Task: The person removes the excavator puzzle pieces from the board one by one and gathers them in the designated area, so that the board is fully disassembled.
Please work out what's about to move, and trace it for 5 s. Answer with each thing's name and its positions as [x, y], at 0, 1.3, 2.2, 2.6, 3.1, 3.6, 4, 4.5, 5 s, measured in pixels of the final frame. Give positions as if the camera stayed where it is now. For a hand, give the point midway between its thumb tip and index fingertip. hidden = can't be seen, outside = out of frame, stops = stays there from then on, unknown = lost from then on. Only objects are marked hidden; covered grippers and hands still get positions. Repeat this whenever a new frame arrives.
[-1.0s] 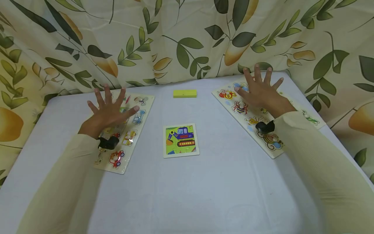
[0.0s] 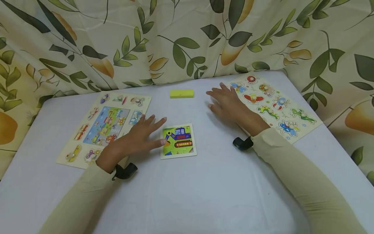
left hand: [172, 129] [185, 148] [184, 151] unknown
right hand: [215, 99] [180, 119] [173, 128] [172, 129] [171, 129] [172, 129] [172, 128] [171, 128] [173, 132]

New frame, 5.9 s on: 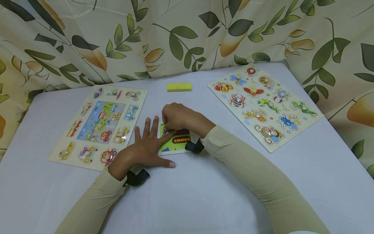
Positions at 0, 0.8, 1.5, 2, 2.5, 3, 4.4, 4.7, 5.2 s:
green jigsaw corner piece with excavator arm: [164, 129] [163, 130] [161, 128] [165, 124] [177, 119] [187, 117] [199, 122] stops
right hand: [172, 129] [170, 127] [166, 124] [169, 118] [182, 113] [193, 111] [203, 118] [204, 117] [201, 113]

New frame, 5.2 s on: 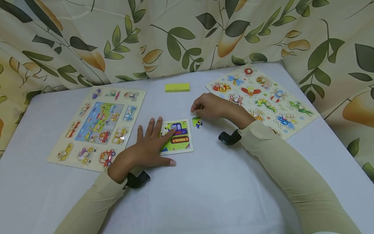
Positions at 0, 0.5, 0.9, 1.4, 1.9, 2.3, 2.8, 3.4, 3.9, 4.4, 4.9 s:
right hand: [199, 113] [194, 111] [187, 111] [179, 118] [175, 123] stops

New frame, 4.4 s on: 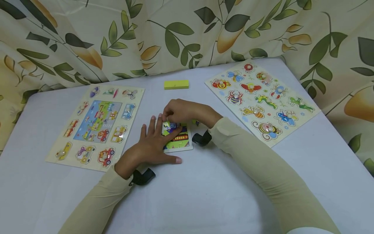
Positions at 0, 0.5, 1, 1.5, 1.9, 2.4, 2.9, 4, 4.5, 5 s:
green jigsaw edge piece with blue cab window: [171, 125] [171, 125] [171, 124] [173, 122] [179, 120] [190, 115] [198, 111] [207, 117] stops
right hand: [172, 122] [175, 122] [175, 121] [177, 118] [182, 116] [193, 112] [203, 107] [212, 113] stops

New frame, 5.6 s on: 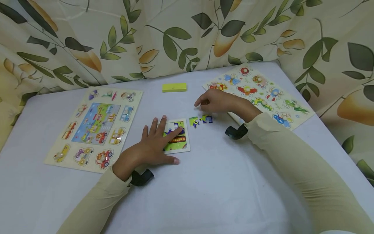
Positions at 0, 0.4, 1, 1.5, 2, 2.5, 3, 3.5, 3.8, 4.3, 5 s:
green jigsaw corner piece with blue cab rear: [180, 125] [180, 125] [180, 125] [180, 125] [180, 125] [180, 127] [179, 126] [180, 125] [179, 125] [181, 121] [190, 119]
right hand: [204, 108] [197, 108] [187, 117] [184, 122] [184, 126] [184, 126] [184, 125] [182, 121] [182, 122] [184, 116] [192, 114]

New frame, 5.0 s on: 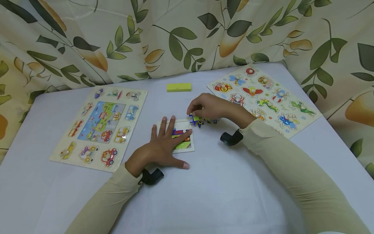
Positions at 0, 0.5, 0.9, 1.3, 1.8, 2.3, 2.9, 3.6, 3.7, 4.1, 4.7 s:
green jigsaw corner piece with blue cab rear: [195, 119] [205, 117] [215, 118] [223, 118] [226, 117] [226, 118] [225, 118] [225, 118] [225, 118] [225, 118] hidden
right hand: [197, 114] [208, 111] [219, 113] [227, 112] [229, 113] [229, 113] [230, 111] [222, 108] [219, 108] [205, 112] [191, 122]

